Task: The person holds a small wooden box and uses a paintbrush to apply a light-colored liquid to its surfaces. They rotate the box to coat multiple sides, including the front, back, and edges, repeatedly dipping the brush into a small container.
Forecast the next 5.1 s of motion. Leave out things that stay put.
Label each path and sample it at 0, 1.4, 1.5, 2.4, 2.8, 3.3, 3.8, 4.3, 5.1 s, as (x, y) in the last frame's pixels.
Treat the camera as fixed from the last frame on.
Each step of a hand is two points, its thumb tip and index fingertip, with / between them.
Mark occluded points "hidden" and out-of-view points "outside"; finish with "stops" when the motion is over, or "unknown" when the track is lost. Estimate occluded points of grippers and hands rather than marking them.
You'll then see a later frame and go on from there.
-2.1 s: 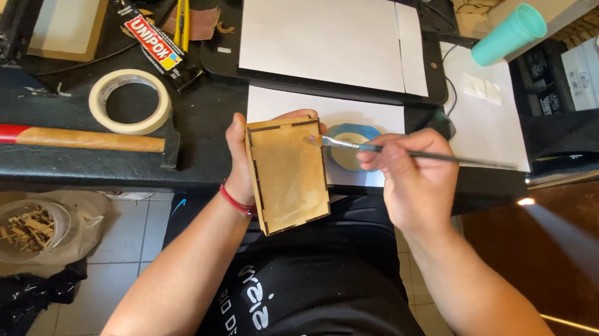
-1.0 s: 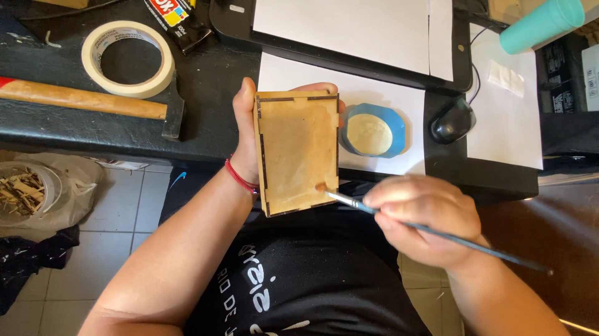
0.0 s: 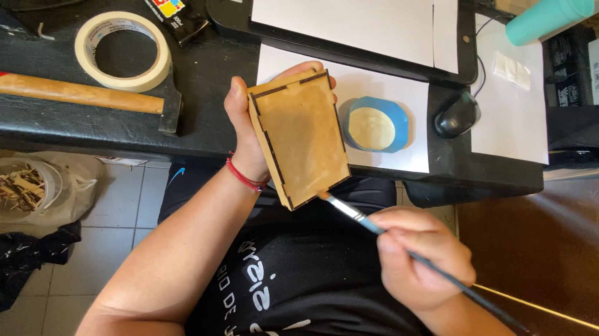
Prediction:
small wooden box: (299, 139) (302, 133) (301, 133) (303, 147) (306, 148) (307, 149) (303, 149) stops
dark-handled paintbrush: (421, 261) (400, 229) (392, 251) (455, 212) (429, 215) (437, 201) (448, 213) (490, 184) (472, 242)
left hand: (237, 77)/(319, 70) (236, 79)/(311, 62) (234, 79)/(311, 62) (247, 81)/(327, 78) (256, 82)/(333, 83) (258, 82)/(334, 84) (254, 75)/(334, 84) (256, 76)/(341, 91) (253, 72)/(340, 91)
right hand: (384, 239)/(394, 234) (372, 201)/(377, 206) (359, 223)/(362, 228) (382, 206)/(384, 203) (363, 205)/(363, 209) (380, 172)/(373, 174) (387, 195)/(396, 193) (401, 193)/(402, 193) (399, 228)/(407, 221)

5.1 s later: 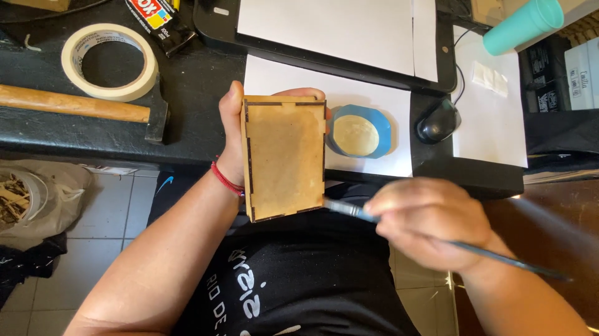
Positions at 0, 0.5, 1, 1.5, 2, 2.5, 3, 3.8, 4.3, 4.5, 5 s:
dark-handled paintbrush: (445, 241) (427, 211) (429, 238) (393, 261) (432, 195) (404, 204) (409, 200) (438, 143) (436, 195) (407, 221) (389, 229)
left hand: (235, 81)/(321, 99) (240, 82)/(322, 102) (235, 81)/(320, 98) (239, 84)/(319, 98) (244, 81)/(326, 107) (247, 81)/(327, 107) (251, 85)/(328, 110) (254, 83)/(331, 112) (252, 80)/(332, 109) (251, 82)/(333, 100) (250, 83)/(328, 108)
right hand: (378, 230)/(385, 222) (369, 204)/(377, 201) (366, 229)/(374, 222) (338, 237)/(338, 232) (367, 172)/(377, 173) (354, 176)/(364, 165) (352, 170)/(364, 166) (369, 150)/(372, 152) (382, 161)/(398, 160) (359, 189)/(362, 198) (333, 197)/(343, 207)

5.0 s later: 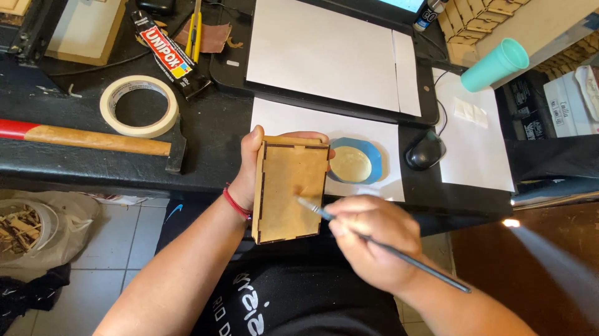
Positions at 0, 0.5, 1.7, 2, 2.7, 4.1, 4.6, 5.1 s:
small wooden box: (291, 189) (299, 191) (309, 191) (310, 191) (301, 191) (307, 192) (292, 190) (286, 197)
dark-handled paintbrush: (382, 245) (409, 202) (380, 205) (361, 183) (409, 178) (387, 230) (446, 214) (421, 235)
left hand: (262, 124)/(326, 142) (268, 134)/(327, 134) (295, 155)/(328, 133) (299, 153)/(326, 132) (270, 139)/(325, 133) (281, 148)/(328, 139) (257, 122)/(327, 140) (261, 127)/(332, 155)
right hand: (333, 218)/(341, 227) (364, 173)/(365, 181) (341, 171)/(345, 178) (334, 161)/(337, 174) (395, 169)/(399, 175) (348, 202)/(353, 208) (401, 196)/(407, 186) (363, 224)/(372, 225)

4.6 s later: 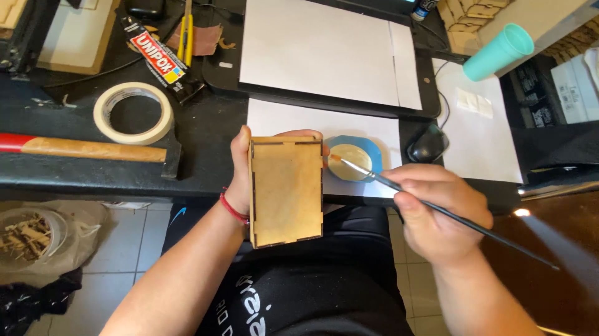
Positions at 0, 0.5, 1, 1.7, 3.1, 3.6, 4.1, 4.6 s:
small wooden box: (286, 191) (280, 199) (282, 201) (285, 201) (287, 204) (288, 202) (284, 204) (283, 206)
dark-handled paintbrush: (444, 212) (417, 235) (368, 272) (359, 241) (407, 213) (396, 202) (388, 223) (388, 198)
left hand: (246, 125)/(320, 139) (251, 129)/(326, 154) (258, 131)/(327, 161) (267, 137)/(324, 157) (275, 139)/(328, 164) (277, 135)/(324, 158) (276, 135)/(326, 167) (272, 136)/(327, 166)
right hand: (396, 194)/(402, 184) (358, 225)/(367, 226) (310, 251)/(327, 243) (309, 212)/(322, 205) (353, 205)/(351, 197) (363, 200)/(348, 198) (345, 222)/(341, 216) (335, 213)/(330, 204)

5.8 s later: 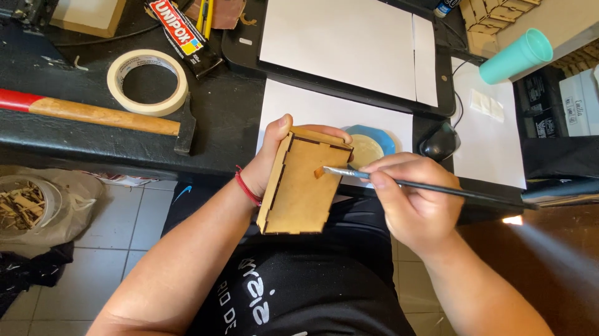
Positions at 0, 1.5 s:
dark-handled paintbrush: (425, 187) (371, 229)
right hand: (377, 170)/(379, 175) (338, 223)/(340, 221)

